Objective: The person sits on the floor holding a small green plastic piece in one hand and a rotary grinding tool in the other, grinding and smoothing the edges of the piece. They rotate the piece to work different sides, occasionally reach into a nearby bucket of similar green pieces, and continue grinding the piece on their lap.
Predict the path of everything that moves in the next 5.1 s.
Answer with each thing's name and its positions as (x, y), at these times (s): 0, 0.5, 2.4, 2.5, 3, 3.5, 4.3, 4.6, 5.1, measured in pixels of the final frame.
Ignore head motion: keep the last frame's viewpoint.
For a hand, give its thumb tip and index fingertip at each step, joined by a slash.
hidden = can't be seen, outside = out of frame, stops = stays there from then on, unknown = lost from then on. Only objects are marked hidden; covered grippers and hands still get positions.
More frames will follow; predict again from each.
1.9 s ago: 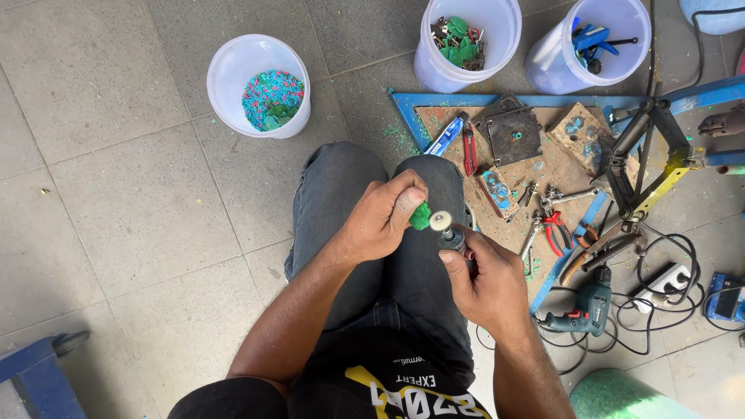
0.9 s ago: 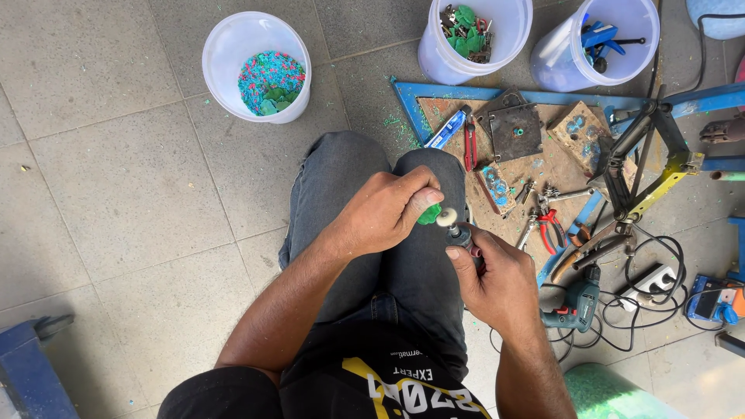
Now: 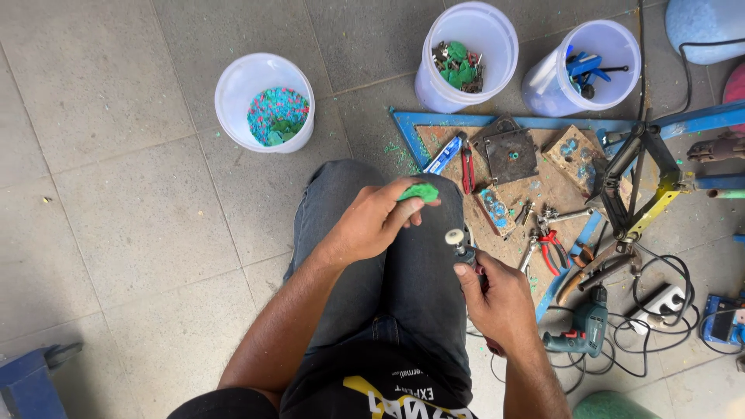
green plastic piece: (420, 193) (440, 123) hidden hidden hidden hidden hidden hidden hidden
green plastic piece: hidden hidden (287, 136) (292, 148) (476, 284) (470, 268) (473, 260) stops
rotary grinding tool: (470, 260) (504, 294) hidden hidden (564, 389) (536, 328) (512, 294) stops
left hand: (423, 207)/(426, 194) (440, 132)/(433, 115) (290, 142)/(286, 131) (295, 150)/(292, 140) (476, 295)/(476, 269) (481, 274)/(486, 267) (482, 261)/(485, 257) stops
right hand: (457, 266)/(471, 275) (500, 290)/(503, 296) unknown

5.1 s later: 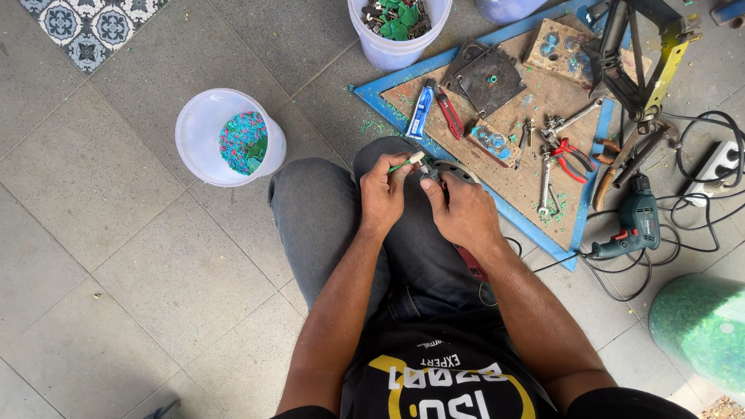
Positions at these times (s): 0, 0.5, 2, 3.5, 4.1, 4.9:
green plastic piece: (398, 166) (398, 166) (398, 168) (401, 169) (400, 168) (388, 193)
rotary grinding tool: (438, 182) (436, 181) (436, 182) (443, 178) (446, 177) (441, 219)
left hand: (409, 165)/(408, 159) (408, 165)/(408, 160) (408, 165)/(408, 160) (411, 167)/(410, 161) (408, 168)/(410, 163) (395, 197)/(394, 200)
right hand: (425, 182)/(439, 188) (424, 182)/(438, 191) (426, 184)/(441, 188) (430, 181)/(449, 188) (434, 182)/(452, 188) (427, 231)/(430, 207)

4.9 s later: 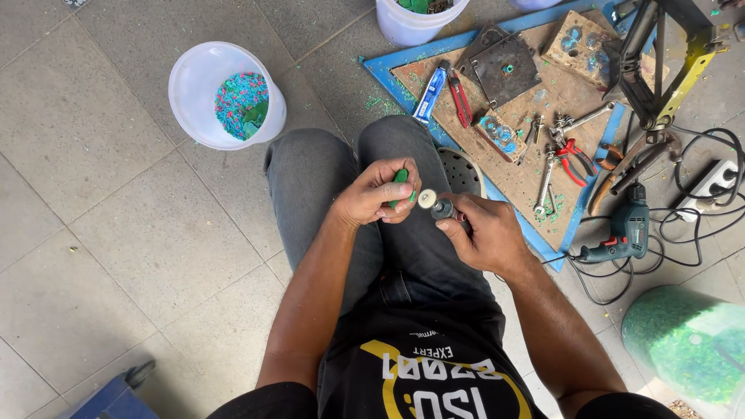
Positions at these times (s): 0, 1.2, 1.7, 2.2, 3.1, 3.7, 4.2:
left hand: (407, 185)/(406, 188) (414, 187)/(411, 192) (412, 185)/(410, 189) (413, 185)/(412, 188) (417, 188)/(416, 189) (420, 193)/(419, 192) (423, 194)/(424, 192)
right hand: (436, 224)/(441, 200) (436, 227)/(442, 203) (433, 232)/(440, 208) (436, 227)/(442, 204) (442, 225)/(451, 202) (445, 224)/(454, 200) (447, 227)/(459, 202)

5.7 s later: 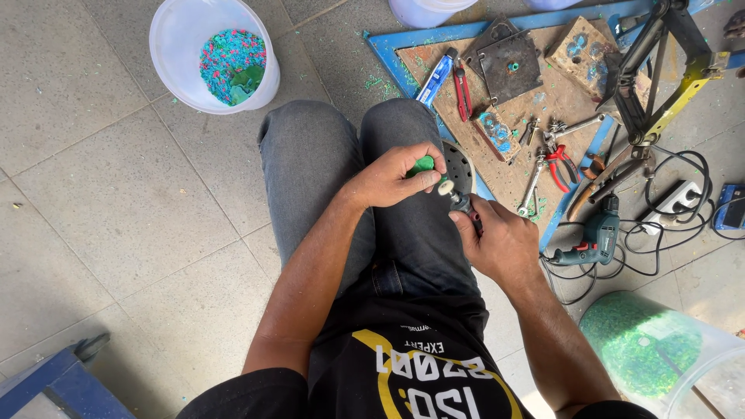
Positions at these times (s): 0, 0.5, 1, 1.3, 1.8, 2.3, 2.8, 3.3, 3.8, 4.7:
green plastic piece: (424, 165) (424, 164) (424, 163) (424, 164) (428, 162) (430, 163) (430, 168) (427, 165) (425, 160) (408, 168)
rotary grinding tool: (467, 209) (467, 212) (468, 210) (467, 206) (469, 210) (485, 207) (475, 206) (476, 207) (473, 210) (450, 213)
left hand: (439, 178)/(441, 173) (439, 176)/(441, 172) (439, 176)/(441, 170) (438, 177)/(442, 170) (440, 175)/(444, 169) (437, 174)/(444, 170) (437, 178)/(444, 176) (436, 177)/(442, 173) (431, 171)/(437, 169) (408, 174)/(414, 181)
right hand: (455, 214)/(472, 200) (456, 216)/(475, 203) (456, 215)/(475, 201) (454, 212)/(473, 197) (457, 216)/(475, 202) (471, 211)/(482, 208) (461, 209)/(473, 198) (461, 211)/(474, 199) (459, 215)/(472, 198) (429, 223)/(443, 194)

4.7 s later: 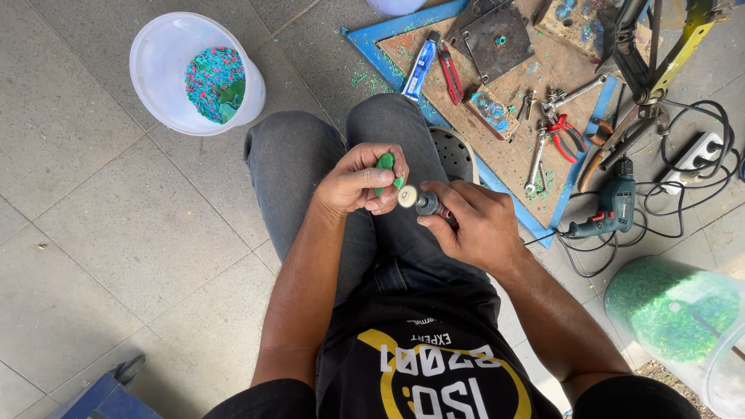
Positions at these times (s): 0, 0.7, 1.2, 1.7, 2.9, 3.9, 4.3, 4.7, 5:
green plastic piece: (387, 166) (391, 170) (406, 156) (418, 159) (413, 158) (418, 170) stops
rotary grinding tool: (435, 206) (442, 206) (455, 203) (458, 187) (458, 189) (457, 186) stops
left hand: (387, 173)/(395, 179) (393, 181)/(397, 185) (403, 157)/(420, 148) (413, 159)/(415, 150) (408, 157)/(416, 143) (415, 167)/(423, 157) stops
right hand: (416, 218)/(426, 188) (423, 221)/(434, 190) (440, 212)/(452, 188) (444, 191)/(458, 179) (442, 196)/(453, 174) (440, 193)/(451, 168) (443, 192)/(455, 169) (442, 192)/(453, 190) (444, 189)/(454, 187)

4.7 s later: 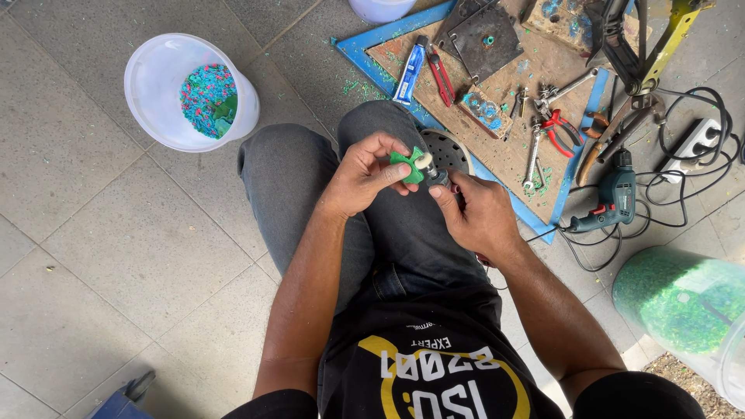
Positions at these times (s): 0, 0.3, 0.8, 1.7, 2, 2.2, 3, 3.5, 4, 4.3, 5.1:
green plastic piece: (409, 164) (409, 166) (410, 164) (408, 163) (405, 163) (408, 168) (407, 164) (408, 165) (396, 151) (395, 147) (402, 154)
left hand: (406, 168)/(407, 155) (407, 168)/(406, 158) (408, 166)/(405, 156) (407, 164)/(404, 156) (403, 165)/(404, 154) (404, 169)/(409, 158) (408, 172)/(410, 157) (411, 173)/(408, 160) (399, 163)/(402, 153) (394, 154)/(401, 151) (397, 163)/(407, 160)
right hand: (432, 190)/(444, 187) (433, 187)/(445, 185) (432, 188)/(444, 184) (440, 184)/(454, 186) (434, 194)/(441, 174) (433, 194)/(441, 171) (438, 191)/(448, 182) (435, 188)/(450, 192) (445, 190)/(457, 189) (438, 190)/(447, 172) (438, 194)/(441, 184)

